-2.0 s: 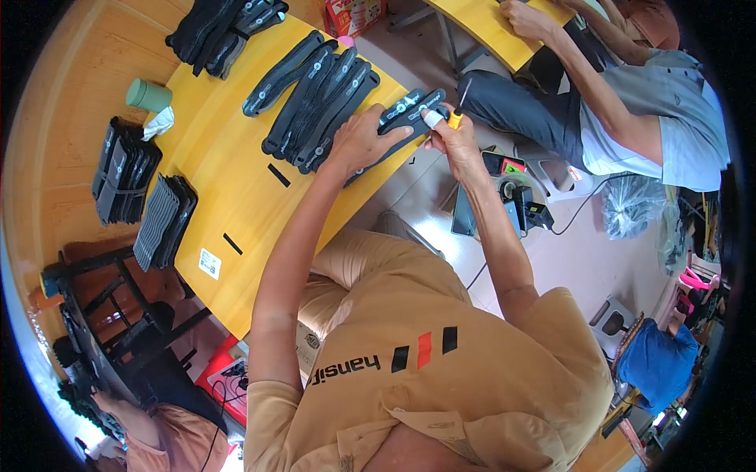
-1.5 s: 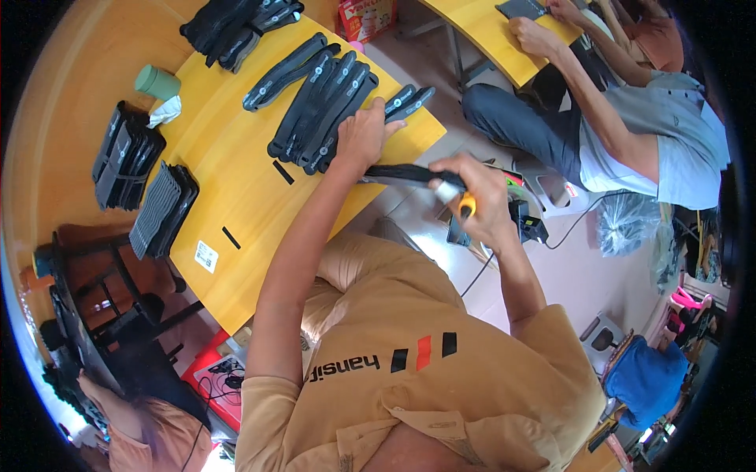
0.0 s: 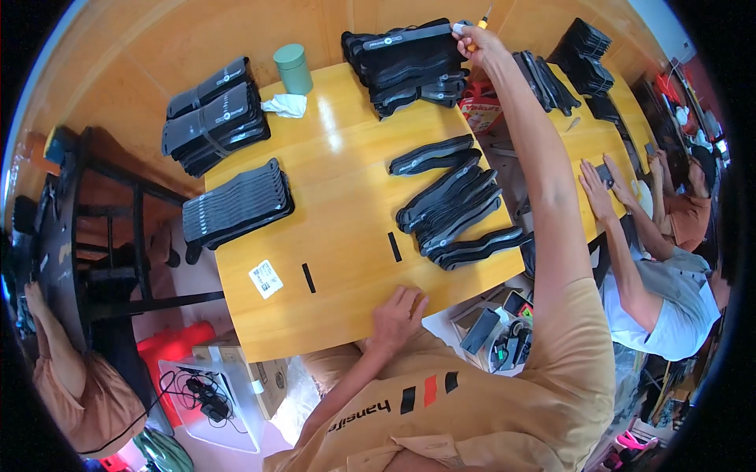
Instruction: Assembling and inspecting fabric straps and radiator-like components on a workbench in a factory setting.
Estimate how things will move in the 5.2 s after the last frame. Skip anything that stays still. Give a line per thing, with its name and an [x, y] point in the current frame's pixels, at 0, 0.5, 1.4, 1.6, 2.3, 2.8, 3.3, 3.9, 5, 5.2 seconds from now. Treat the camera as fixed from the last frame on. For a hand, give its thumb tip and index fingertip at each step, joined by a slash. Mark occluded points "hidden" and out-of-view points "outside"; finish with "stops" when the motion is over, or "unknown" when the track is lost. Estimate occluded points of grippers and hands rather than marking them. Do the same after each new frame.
yellow-handled awl: [481, 25] [532, 92] [482, 279] [492, 287] [524, 254] [528, 259] [518, 289] [514, 409] [414, 350] [417, 351]
bundle of black fabric straps: [478, 249] [478, 249] [478, 249] [478, 249] [481, 244] [487, 249] [494, 261] [465, 375] [309, 322] [311, 323]
pile of black strap bundles: [449, 204] [449, 204] [458, 212] [462, 214] stops
left hand: [425, 299]/[419, 295] [416, 295]/[413, 293] [439, 191]/[433, 169] [435, 197]/[421, 167] [495, 243]/[505, 203] unknown
right hand: [455, 27]/[452, 25] [514, 90]/[504, 89] [486, 278]/[490, 246] [495, 284]/[503, 252] [512, 250]/[515, 242] [515, 256]/[524, 238] [515, 286]/[521, 277] [511, 390]/[518, 386] [384, 357]/[384, 347] [381, 364]/[383, 351]

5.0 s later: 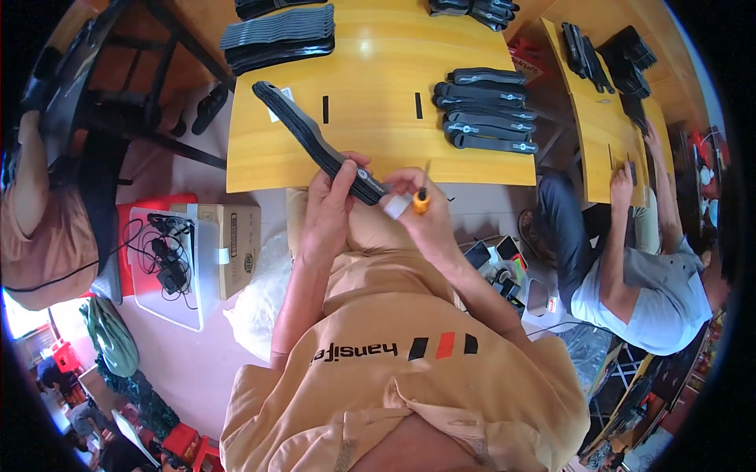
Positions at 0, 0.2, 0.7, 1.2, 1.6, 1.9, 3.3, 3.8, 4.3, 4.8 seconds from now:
yellow-handled awl: [422, 197] [426, 197] [404, 206] [394, 202] [389, 195] [391, 191] hidden hidden hidden hidden
bundle of black fabric straps: [317, 145] [320, 148] [309, 154] [298, 139] [290, 142] [289, 141] [314, 140] [317, 131] [335, 140] [345, 145]
left hand: [349, 163]/[361, 160] [369, 176]/[371, 166] [347, 172]/[354, 161] [348, 153]/[351, 145] [351, 158]/[348, 149] [350, 157]/[348, 146] [369, 175]/[368, 162] [381, 176]/[377, 162] [370, 169]/[376, 166] [379, 173]/[383, 177]
right hand: [388, 195]/[390, 185] [383, 201]/[389, 186] [409, 205]/[392, 198] [398, 204]/[387, 170] [399, 207]/[385, 171] [399, 207]/[384, 169] [421, 216]/[397, 176] [409, 209]/[398, 173] [419, 211]/[395, 179] [416, 209]/[394, 184]

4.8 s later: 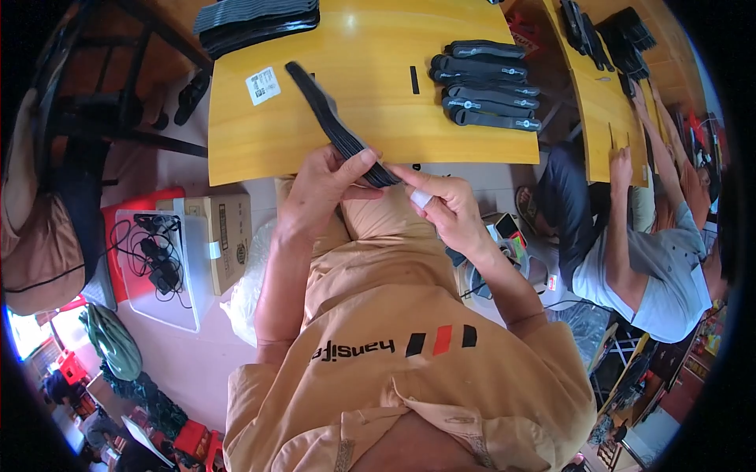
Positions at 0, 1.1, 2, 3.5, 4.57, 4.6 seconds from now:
yellow-handled awl: hidden [438, 192] [428, 223] [594, 123] [580, 128] [581, 134]
bundle of black fabric straps: [333, 127] [348, 142] [384, 177] [221, 149] [238, 125] [238, 125]
single black fabric strap: hidden hidden hidden [548, 50] [495, 83] [501, 90]
left hand: [373, 156]/[377, 160] [378, 191]/[381, 193] [380, 227]/[397, 228] [223, 190]/[240, 201] outside/[487, 463] outside
right hand: [415, 193]/[390, 167] [408, 203]/[415, 187] [408, 220]/[412, 233] [618, 69]/[609, 72] [559, 119]/[556, 104] [560, 123]/[557, 108]

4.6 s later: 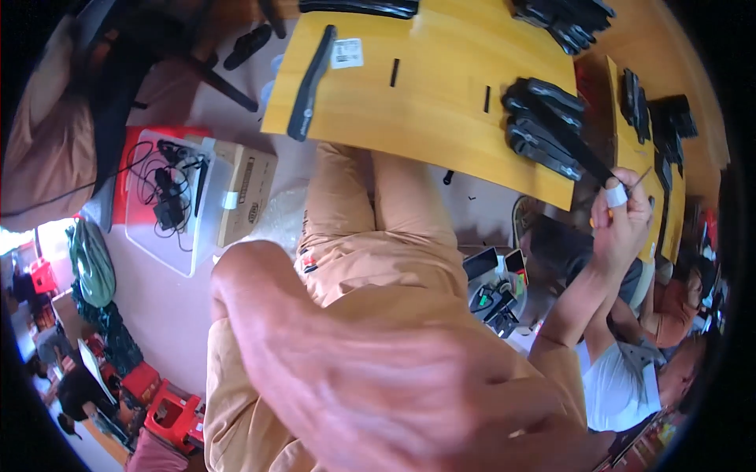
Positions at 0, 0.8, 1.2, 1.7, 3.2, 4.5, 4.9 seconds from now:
yellow-handled awl: [621, 196] [558, 194] [566, 186] [529, 191] hidden [502, 98] [499, 89]
single black fabric strap: [567, 137] [525, 169] [536, 162] [505, 171] [411, 165] [437, 72] [436, 69]
left hand: outside/[561, 459] [365, 196]/[389, 176] [372, 173]/[392, 169] [495, 162]/[498, 181] [404, 136]/[402, 129] [404, 49]/[402, 52] [403, 50]/[396, 56]
right hand: [607, 181]/[608, 168] [568, 179]/[561, 177] [575, 177]/[569, 172] [509, 200]/[503, 189] [481, 162]/[481, 144] [491, 93]/[492, 91] [490, 87]/[491, 88]

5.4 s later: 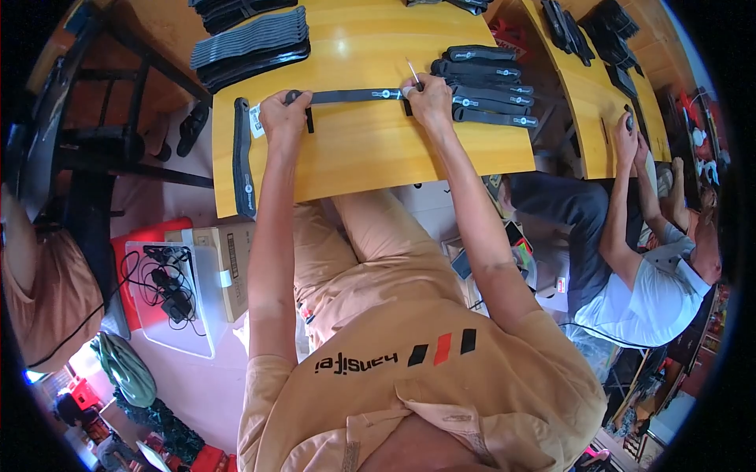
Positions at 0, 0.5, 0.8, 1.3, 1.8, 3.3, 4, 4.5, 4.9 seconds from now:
yellow-handled awl: [419, 85] [419, 85] [419, 86] [416, 87] [416, 87] [411, 95] [404, 134] [397, 176] hidden
bundle of black fabric straps: [242, 157] [242, 157] [242, 157] [242, 157] [242, 157] [242, 157] [239, 164] [350, 207] [361, 227]
left hand: [308, 93]/[306, 102] [308, 94]/[306, 103] [308, 98]/[305, 105] [303, 103]/[302, 104] [302, 105]/[297, 105] [277, 107]/[271, 105] [250, 166]/[245, 165] [359, 221]/[363, 205] [327, 180]/[376, 181]
right hand: [408, 86]/[409, 86] [409, 87]/[409, 87] [409, 90]/[408, 90] [406, 91]/[407, 91] [406, 89]/[407, 89] [411, 101]/[411, 94] [426, 160]/[422, 144] [369, 177]/[361, 146] [410, 198]/[391, 167]

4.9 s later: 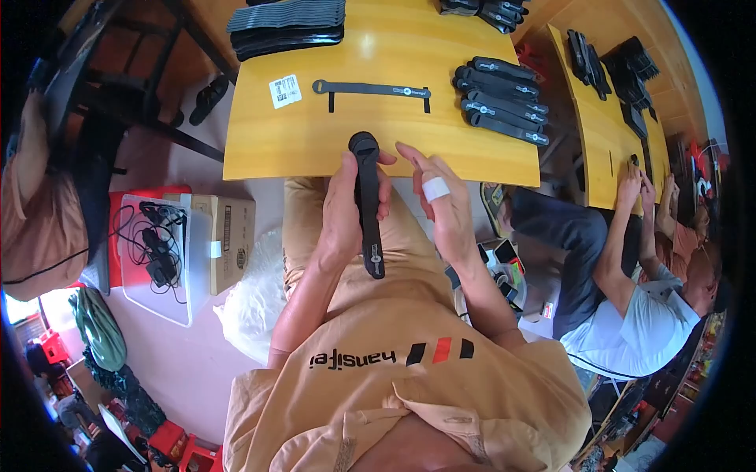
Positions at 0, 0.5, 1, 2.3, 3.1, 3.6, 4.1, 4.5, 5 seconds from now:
yellow-handled awl: hidden hidden hidden [485, 223] [453, 223] [418, 224] [414, 183] [406, 184] [399, 188]
bundle of black fabric straps: [369, 203] [384, 200] [390, 207] [351, 215] [334, 185] [310, 154] [311, 137] [311, 126] [306, 124]
left hand: [344, 151]/[389, 162] [362, 159]/[395, 172] [374, 162]/[401, 182] [334, 161]/[365, 180] [295, 145]/[317, 132] [344, 168]/[355, 165] [348, 147]/[357, 149] [358, 140]/[361, 142] [362, 145]/[362, 146]
right hand: [420, 183]/[407, 151] [424, 206]/[402, 166] [421, 203]/[405, 165] [474, 218]/[471, 216] [405, 232]/[396, 205] [406, 184]/[393, 177] [418, 186]/[406, 166] [411, 200]/[395, 169] [420, 204]/[395, 168]

